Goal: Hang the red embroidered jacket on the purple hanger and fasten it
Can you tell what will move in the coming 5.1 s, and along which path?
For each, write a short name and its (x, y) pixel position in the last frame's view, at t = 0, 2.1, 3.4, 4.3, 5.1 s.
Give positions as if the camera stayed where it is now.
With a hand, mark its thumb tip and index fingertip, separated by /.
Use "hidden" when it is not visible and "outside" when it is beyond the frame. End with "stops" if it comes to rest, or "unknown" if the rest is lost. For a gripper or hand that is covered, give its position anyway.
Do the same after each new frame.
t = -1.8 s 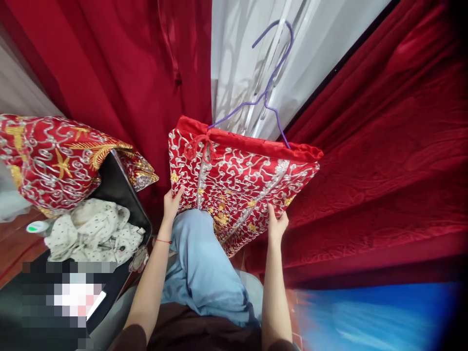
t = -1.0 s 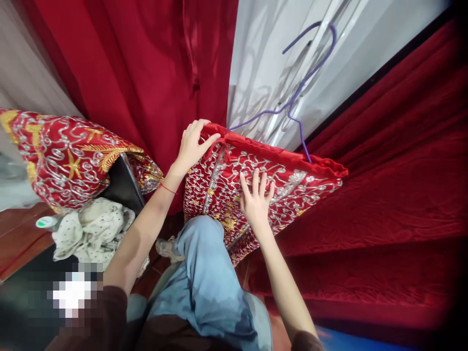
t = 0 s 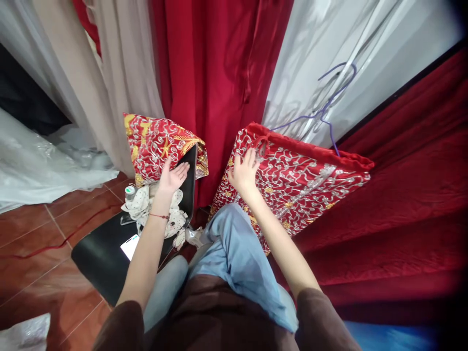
red embroidered jacket: (161, 148) (216, 156) (225, 176) (226, 172) (283, 128)
left hand: (171, 157)/(185, 164) (227, 97)/(226, 102) (275, 120)/(261, 115) (301, 116)/(287, 115) (281, 114)/(277, 113)
right hand: (232, 170)/(238, 155) (226, 109)/(237, 94) (332, 156)/(324, 160) (298, 145)/(293, 157) (323, 122)/(300, 137)

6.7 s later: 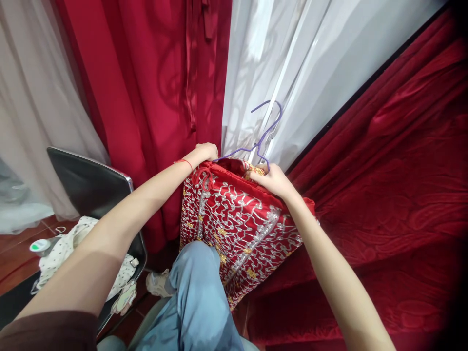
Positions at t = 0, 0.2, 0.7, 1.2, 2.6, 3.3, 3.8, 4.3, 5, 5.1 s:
red embroidered jacket: (234, 167) (230, 158) (224, 158) (222, 156) (197, 210) (201, 206) (196, 187) (195, 181) (221, 192) (219, 190)
purple hanger: (257, 146) (257, 146) (259, 146) (257, 145) (281, 134) (266, 140) (261, 138) (261, 139) (266, 143) (265, 149)
left hand: (218, 163)/(218, 160) (208, 139)/(212, 135) (196, 152)/(192, 142) (188, 147)/(189, 143) (270, 180)/(281, 158) (268, 166)/(265, 166) (269, 164)/(265, 164) (268, 165)/(267, 167) (281, 191)/(292, 158) (287, 206)/(297, 165)
right hand: (247, 173)/(259, 179) (247, 173)/(254, 178) (247, 171)/(257, 178) (249, 175)/(256, 180) (256, 186)/(258, 185) (274, 170)/(270, 180) (264, 175)/(273, 175) (298, 184)/(297, 177) (347, 193)/(369, 217) (342, 199)/(374, 228)

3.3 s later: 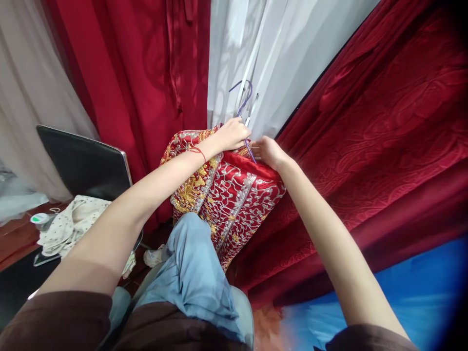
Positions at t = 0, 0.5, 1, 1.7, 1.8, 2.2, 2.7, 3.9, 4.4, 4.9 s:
red embroidered jacket: (192, 175) (186, 161) (186, 156) (206, 158) (205, 156) (205, 165) (213, 170) (221, 180) (218, 173) (221, 170)
left hand: (246, 139)/(244, 140) (246, 137)/(244, 138) (245, 137)/(245, 141) (254, 156)/(262, 129) (258, 166)/(265, 134) (264, 177)/(264, 168) unknown
right hand: (250, 141)/(246, 149) (243, 148)/(251, 149) (271, 155)/(271, 151) (295, 149)/(308, 164) (292, 153)/(311, 171) (284, 189)/(289, 200) (283, 182)/(276, 183) (231, 210)/(228, 209) (245, 184)/(250, 184) (231, 178)/(234, 194)

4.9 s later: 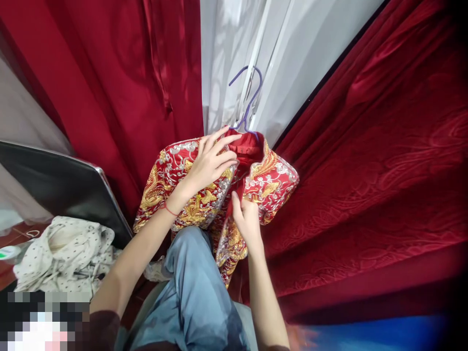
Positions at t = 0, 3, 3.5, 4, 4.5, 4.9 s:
red embroidered jacket: (223, 185) (225, 196) (225, 199) (224, 198) (227, 192) (226, 190)
left hand: (235, 159)/(235, 158) (206, 234)/(204, 230) (211, 238)/(209, 233) (211, 248)/(210, 245) (218, 253)/(218, 248) (216, 252)/(215, 248)
right hand: (235, 194)/(240, 215) (215, 233)/(217, 240) (218, 242)/(217, 245) (220, 252)/(221, 255) (225, 254)/(228, 263) (221, 252)/(222, 263)

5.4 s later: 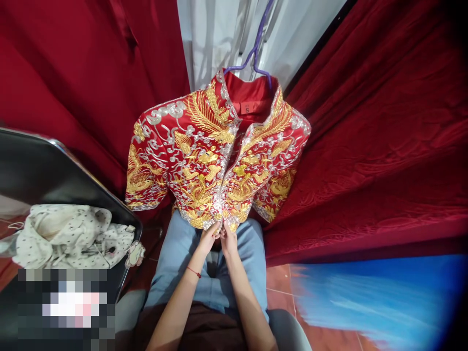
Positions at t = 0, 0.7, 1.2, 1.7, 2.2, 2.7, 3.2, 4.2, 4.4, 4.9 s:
left hand: (219, 223)/(218, 222) (217, 217)/(215, 211) (218, 217)/(218, 217) (215, 217)/(216, 216) (217, 220)/(218, 219) (219, 224)/(216, 219) (215, 228)/(211, 220) (213, 231)/(209, 225) (212, 231)/(209, 226) (209, 228)/(209, 229)
right hand: (224, 222)/(225, 231) (222, 215)/(224, 208) (222, 222)/(225, 215) (220, 225)/(224, 216) (221, 228)/(224, 220) (223, 229)/(223, 222) unknown

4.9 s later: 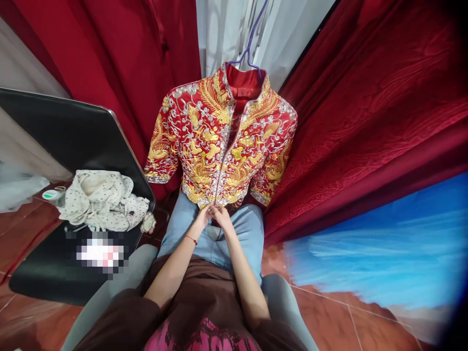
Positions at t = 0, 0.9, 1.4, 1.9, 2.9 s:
left hand: (214, 202)/(214, 203) (216, 203)/(215, 198) (224, 202)/(222, 207) (222, 169)/(222, 166) (222, 168)/(220, 169)

